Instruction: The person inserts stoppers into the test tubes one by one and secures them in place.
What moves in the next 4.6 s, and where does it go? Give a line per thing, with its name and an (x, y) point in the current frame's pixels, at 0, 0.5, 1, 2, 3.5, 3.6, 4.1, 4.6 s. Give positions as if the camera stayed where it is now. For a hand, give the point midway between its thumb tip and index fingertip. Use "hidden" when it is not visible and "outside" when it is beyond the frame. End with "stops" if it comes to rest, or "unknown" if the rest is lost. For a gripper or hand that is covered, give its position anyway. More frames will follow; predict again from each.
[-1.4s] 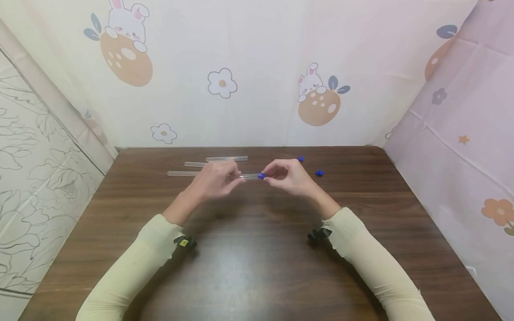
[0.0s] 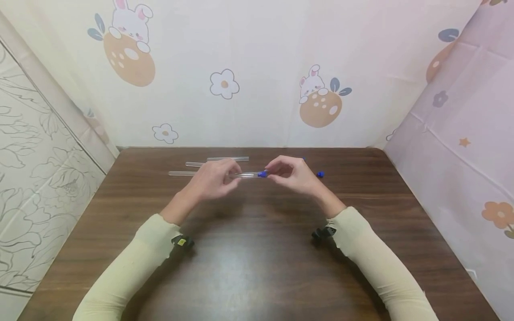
clear test tube: (237, 176) (229, 173) (222, 172) (216, 166) (218, 171) (218, 174) (217, 179) (216, 184)
blue stopper: (263, 174) (255, 171) (247, 169) (242, 163) (243, 169) (243, 172) (242, 178) (240, 183)
left hand: (246, 177) (238, 174) (231, 172) (225, 167) (228, 173) (228, 175) (228, 181) (226, 186)
right hand: (276, 175) (282, 170) (288, 168) (299, 160) (306, 163) (306, 165) (307, 173) (309, 179)

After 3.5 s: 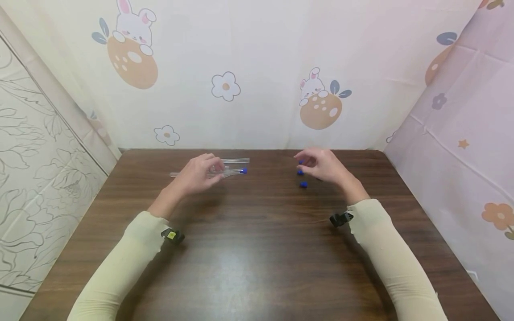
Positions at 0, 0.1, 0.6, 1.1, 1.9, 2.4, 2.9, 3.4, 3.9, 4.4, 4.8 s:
clear test tube: (219, 172) (219, 175) (218, 180) (217, 186) (215, 192) stops
blue stopper: (244, 170) (244, 173) (243, 179) (241, 184) (239, 190) stops
blue stopper: (304, 185) (304, 185) (304, 185) (304, 185) (304, 184) (303, 184) (303, 184) (303, 184) (305, 178) (305, 172) (302, 171)
left hand: (229, 174) (229, 176) (229, 182) (227, 187) (227, 192) (226, 192) (226, 192) (226, 192) (225, 185) (223, 180) (224, 176)
right hand: (306, 164) (306, 166) (307, 174) (309, 181) (314, 186) (313, 186) (314, 186) (314, 185) (315, 180) (316, 175) (312, 173)

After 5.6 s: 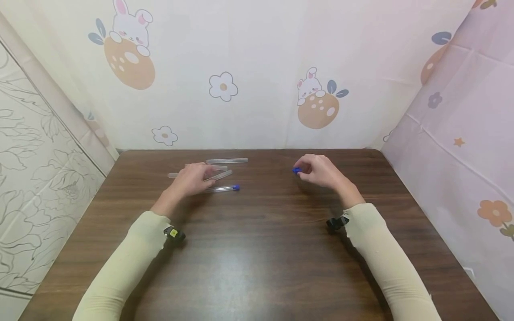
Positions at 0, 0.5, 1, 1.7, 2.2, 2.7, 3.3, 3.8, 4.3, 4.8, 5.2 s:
clear test tube: (213, 179) (212, 180) (211, 179) (209, 171) (208, 168) (206, 166) (205, 162) (206, 163) (206, 165) (208, 167) (211, 167)
blue stopper: (296, 169) (295, 171) (296, 171) (294, 167) (294, 162) (295, 156) (295, 153) (297, 156) (296, 158) (293, 160) (292, 162)
left hand: (222, 177) (219, 180) (219, 180) (217, 171) (216, 169) (214, 166) (213, 162) (213, 163) (212, 165) (215, 167) (219, 168)
right hand: (306, 172) (305, 173) (305, 173) (304, 169) (303, 165) (304, 158) (305, 154) (306, 156) (306, 159) (303, 163) (301, 165)

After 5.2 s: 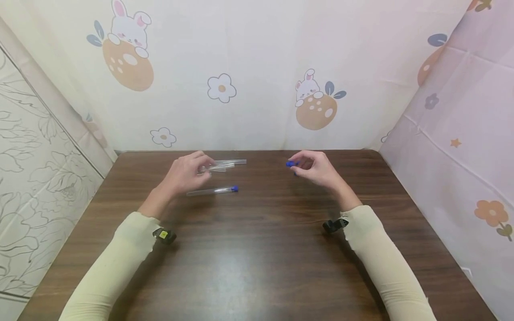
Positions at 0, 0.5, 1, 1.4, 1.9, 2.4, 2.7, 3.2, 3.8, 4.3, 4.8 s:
clear test tube: (210, 169) (213, 169) (217, 170) (219, 169) (223, 169) (228, 169) (230, 170) (235, 172) (238, 173) stops
blue stopper: (290, 163) (287, 165) (285, 166) (282, 167) (277, 167) (274, 168) (271, 168) (267, 169) stops
left hand: (217, 169) (222, 168) (225, 169) (228, 169) (232, 168) (237, 169) (240, 171) (244, 172) stops
right hand: (299, 166) (295, 167) (293, 168) (290, 169) (287, 170) (283, 170) (280, 171) (275, 171) stops

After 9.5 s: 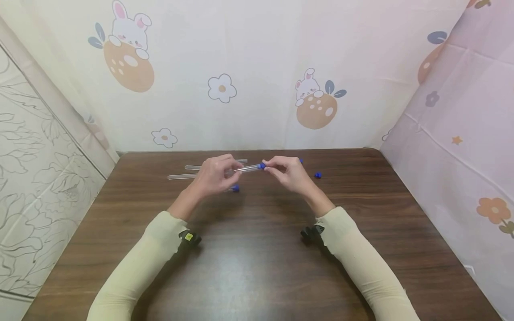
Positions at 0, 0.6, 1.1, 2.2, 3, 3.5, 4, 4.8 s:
clear test tube: (237, 171) (237, 170) (237, 171) (236, 172) (235, 172) (235, 173) (236, 172) (227, 168)

